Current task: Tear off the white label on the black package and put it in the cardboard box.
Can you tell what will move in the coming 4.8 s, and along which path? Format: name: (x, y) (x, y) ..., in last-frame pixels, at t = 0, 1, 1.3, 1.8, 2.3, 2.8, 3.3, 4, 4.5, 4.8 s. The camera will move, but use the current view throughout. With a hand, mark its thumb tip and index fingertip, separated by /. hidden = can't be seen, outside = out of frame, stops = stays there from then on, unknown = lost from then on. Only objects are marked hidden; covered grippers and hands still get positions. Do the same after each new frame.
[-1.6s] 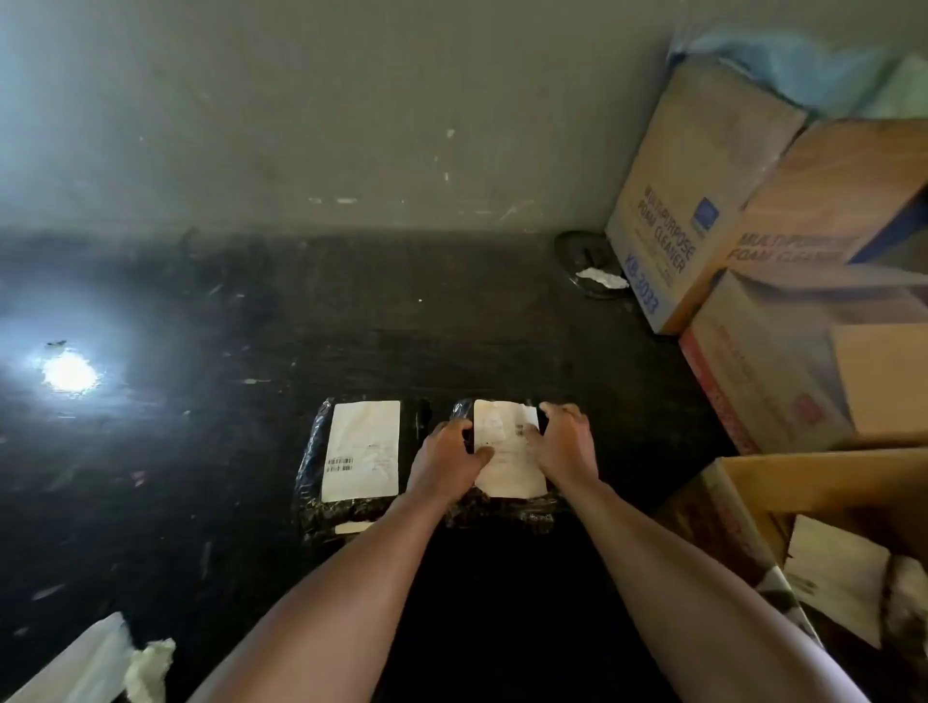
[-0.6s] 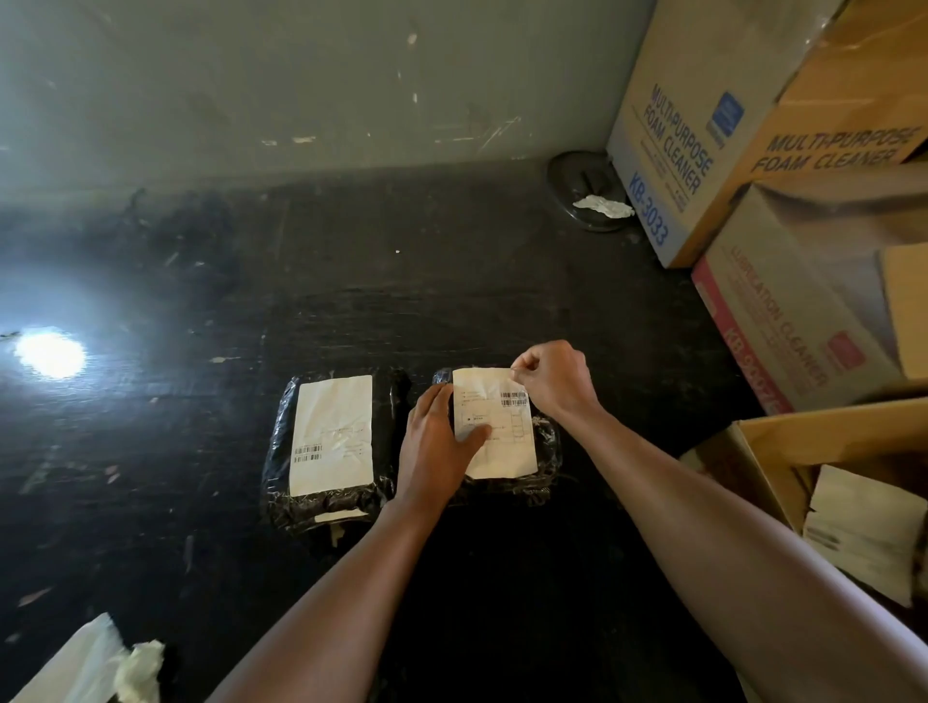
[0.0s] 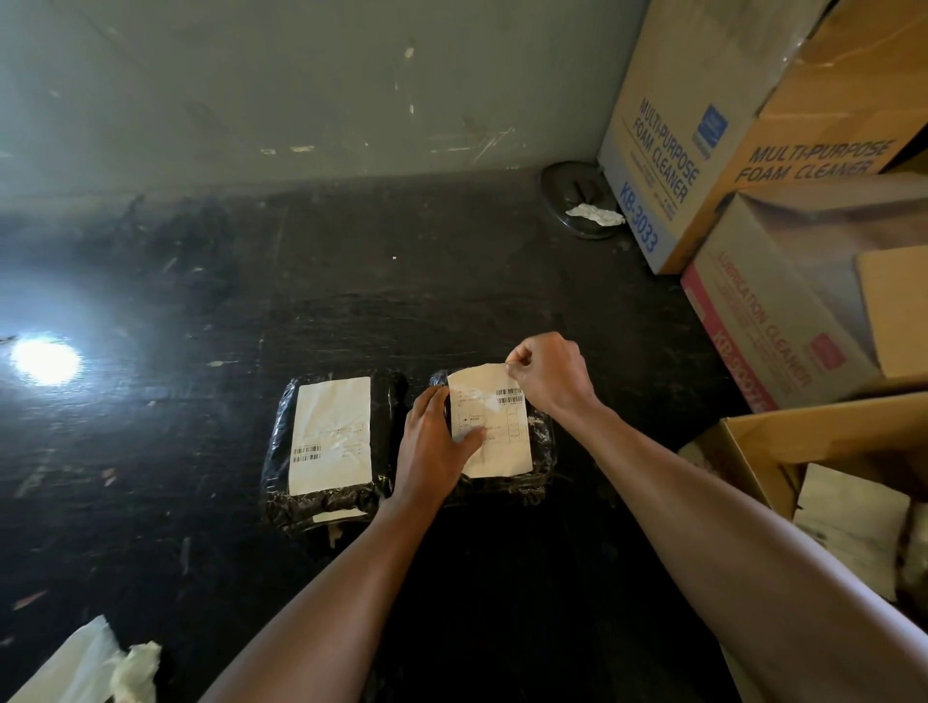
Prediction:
white barcode label: (490, 420) (489, 424) (489, 424) (490, 420) (498, 422) (541, 364) (668, 380) (891, 523) (841, 577) (829, 570)
left hand: (482, 429)/(439, 382) (476, 446)/(448, 388) (473, 448)/(450, 386) (469, 465)/(459, 395) (469, 479)/(465, 401) (475, 482)/(463, 410) (539, 447)/(522, 383) (837, 542)/(785, 434) (850, 571)/(779, 446) (839, 560)/(777, 441)
right hand: (513, 364)/(511, 368) (509, 364)/(507, 365) (510, 364)/(508, 364) (518, 363)/(516, 367) (534, 367)/(531, 370) (581, 313)/(584, 312) (733, 336)/(725, 336) outside outside (912, 553)/outside

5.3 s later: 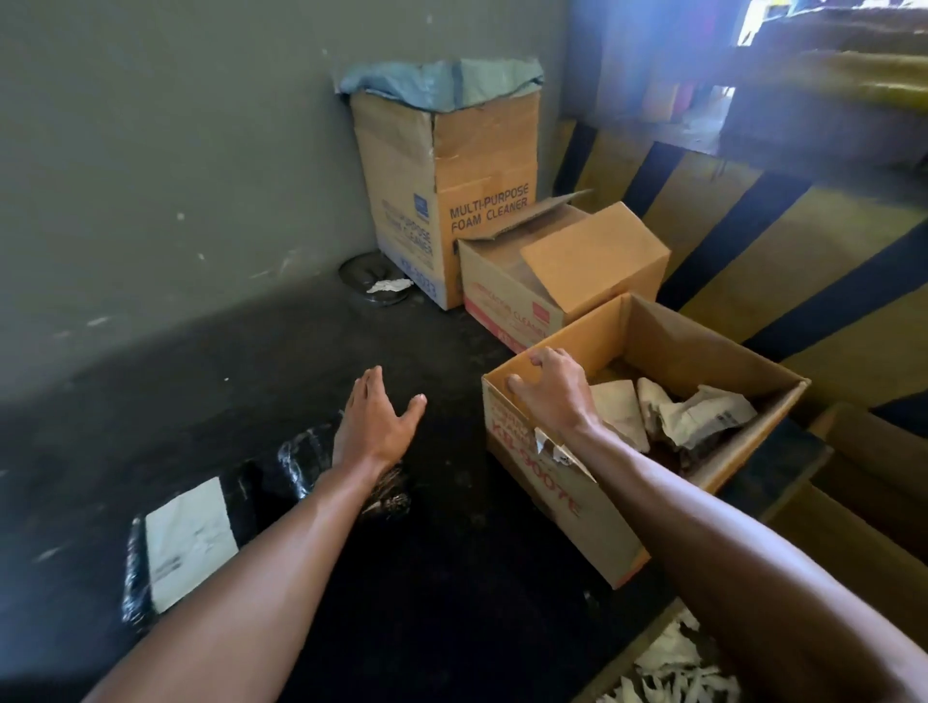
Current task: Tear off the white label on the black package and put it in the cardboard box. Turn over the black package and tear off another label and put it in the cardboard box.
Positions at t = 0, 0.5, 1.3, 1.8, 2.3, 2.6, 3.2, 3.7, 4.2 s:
black plastic-wrapped package: (336, 471) (336, 471) (337, 468) (357, 544) (397, 618) stops
left hand: (421, 392)/(371, 363) (305, 451)/(256, 449) (322, 476)/(281, 461) (341, 568)/(299, 532) (380, 655)/(338, 611) (375, 639)/(325, 604) (329, 516)/(300, 490) (339, 492)/(298, 473) (347, 495)/(291, 475)
right hand: (511, 373)/(524, 355) (382, 410)/(405, 376) (344, 452)/(383, 416) (369, 544)/(402, 491) (415, 632)/(440, 550) (417, 623)/(439, 550) (368, 495)/(382, 456) (347, 448)/(349, 421) (344, 444)/(344, 430)

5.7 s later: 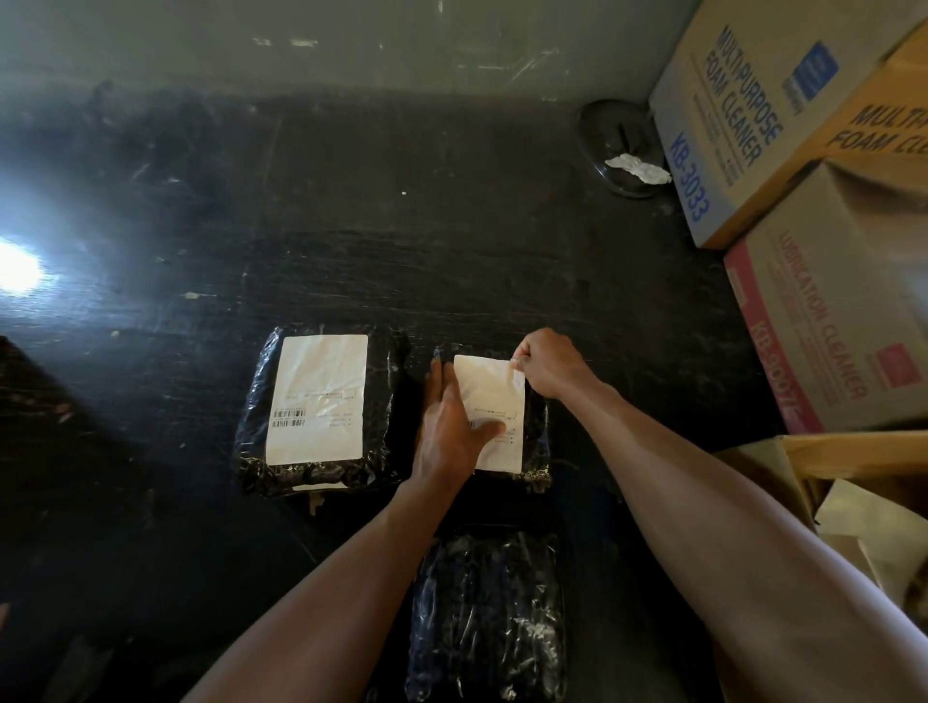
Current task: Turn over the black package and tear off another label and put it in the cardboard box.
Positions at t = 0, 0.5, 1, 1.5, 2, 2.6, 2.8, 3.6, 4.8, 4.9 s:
left hand: (501, 425)/(443, 356) (499, 424)/(440, 360) (500, 426)/(440, 361) (499, 428)/(440, 360) (498, 432)/(442, 361) (499, 433)/(437, 362) (499, 432)/(437, 363) (504, 443)/(437, 364) (488, 448)/(438, 374) (489, 447)/(438, 373)
right hand: (514, 358)/(511, 361) (518, 362)/(515, 355) (517, 357)/(514, 360) (515, 363)/(512, 360) (524, 366)/(514, 354) (511, 364)/(508, 364) (509, 365)/(508, 362) (485, 359)/(481, 357) (474, 362)/(472, 357) (474, 359)/(472, 356)

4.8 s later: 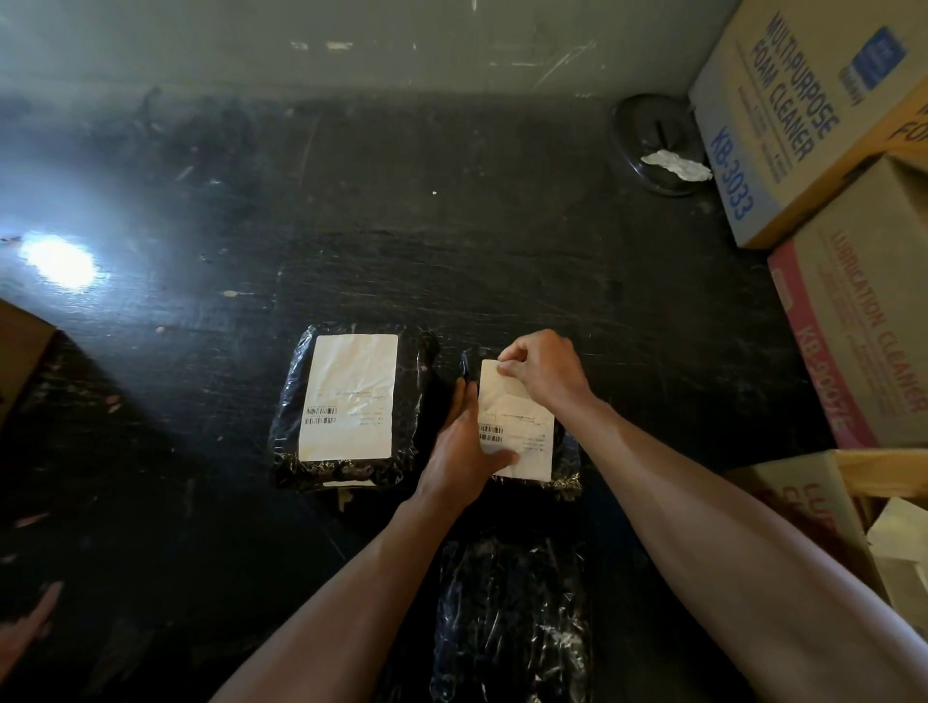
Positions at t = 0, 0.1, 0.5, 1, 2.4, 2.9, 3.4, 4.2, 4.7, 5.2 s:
white barcode label: (516, 420) (516, 420) (516, 423) (516, 423) (519, 430) (518, 431) (523, 430) (522, 439) (531, 446) (552, 445)
left hand: (516, 451)/(466, 375) (517, 450)/(466, 374) (518, 454)/(466, 375) (525, 457)/(466, 376) (524, 458)/(474, 378) (520, 464)/(475, 384) (522, 466)/(486, 385) (514, 472)/(489, 387) (514, 471)/(487, 388) (508, 485)/(489, 391)
right hand: (503, 364)/(500, 358) (502, 360)/(501, 357) (503, 363)/(499, 364) (504, 364)/(499, 364) (521, 377)/(519, 373) (527, 387)/(525, 384) (538, 373)/(531, 352) (534, 398)/(524, 393) (553, 406)/(540, 407) (563, 405)/(556, 396)

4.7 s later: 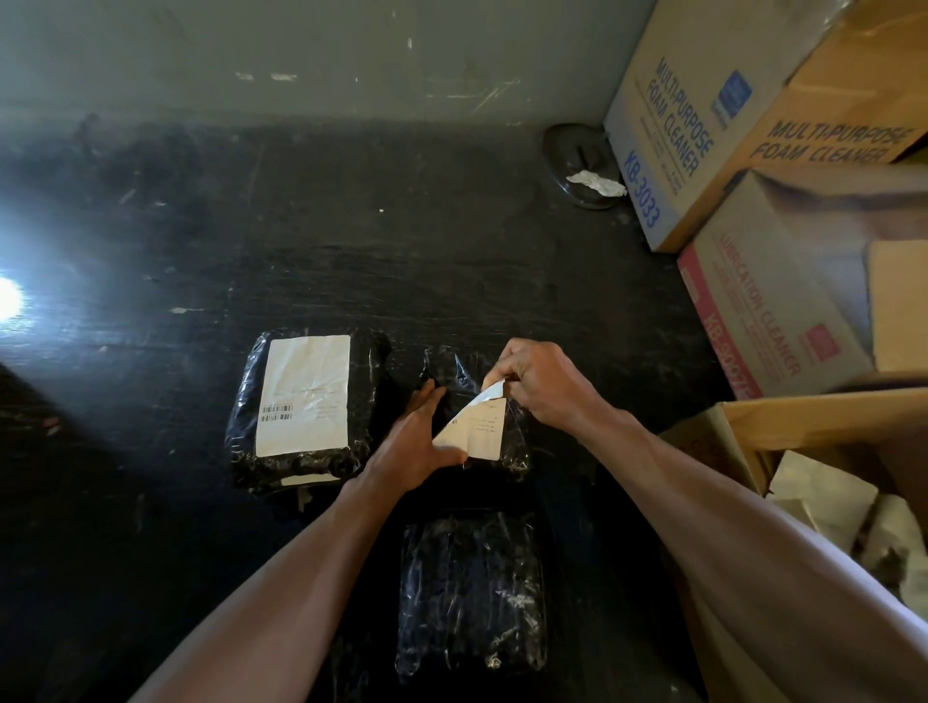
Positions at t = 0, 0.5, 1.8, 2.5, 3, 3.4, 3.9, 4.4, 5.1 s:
white barcode label: (477, 423) (494, 419) (519, 422) (531, 422) (617, 339) (713, 359) (886, 489) (866, 576) (847, 572)
black plastic-wrapped package: (474, 410) (484, 407) (491, 404) stops
left hand: (466, 454)/(437, 381) (462, 469)/(440, 383) (475, 459)/(453, 383) (479, 443)/(459, 385) (481, 450)/(458, 386) (491, 447)/(470, 388) (728, 496)/(725, 403) (812, 544)/(778, 440) (808, 546)/(772, 437)
right hand: (495, 388)/(484, 389) (503, 385)/(496, 378) (542, 392)/(536, 386) (559, 391)/(550, 385) (652, 313)/(648, 295) (778, 345)/(776, 326) outside (899, 561)/(891, 580) (923, 590)/(868, 585)

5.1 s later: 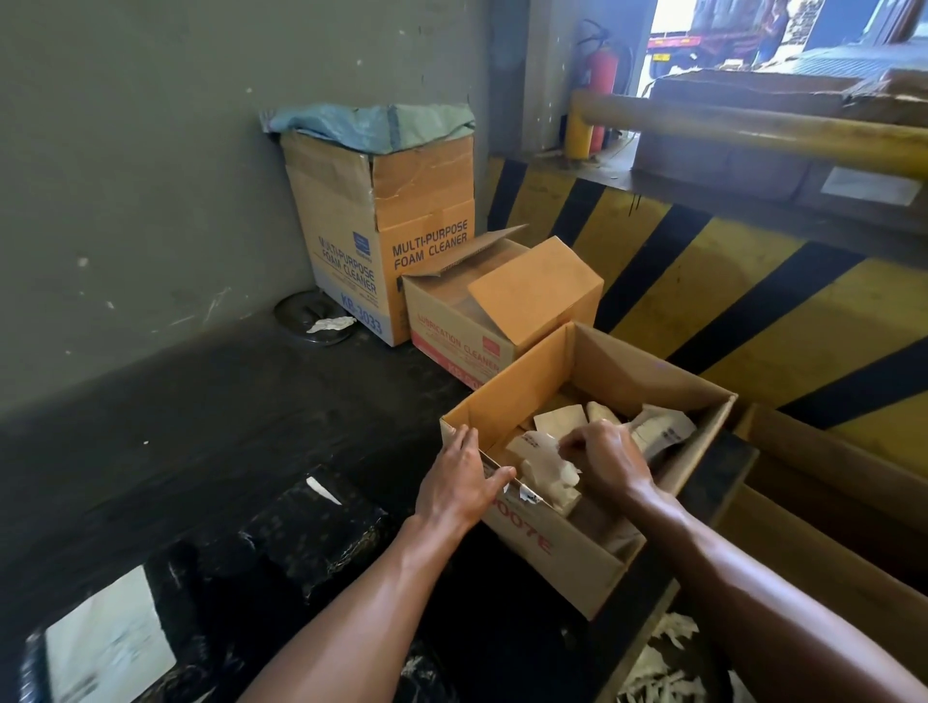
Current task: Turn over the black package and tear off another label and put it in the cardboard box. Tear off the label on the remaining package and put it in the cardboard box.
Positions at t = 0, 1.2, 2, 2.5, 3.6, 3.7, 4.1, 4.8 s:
white barcode label: (545, 462) (555, 491) hidden hidden hidden hidden hidden hidden
left hand: (514, 463)/(469, 417) (487, 461)/(436, 417) (314, 526)/(261, 515) (317, 527)/(257, 511) (320, 526)/(267, 497) stops
right hand: (578, 444)/(563, 461) (529, 431)/(531, 432) (326, 481)/(327, 476) (306, 478)/(305, 479) stops

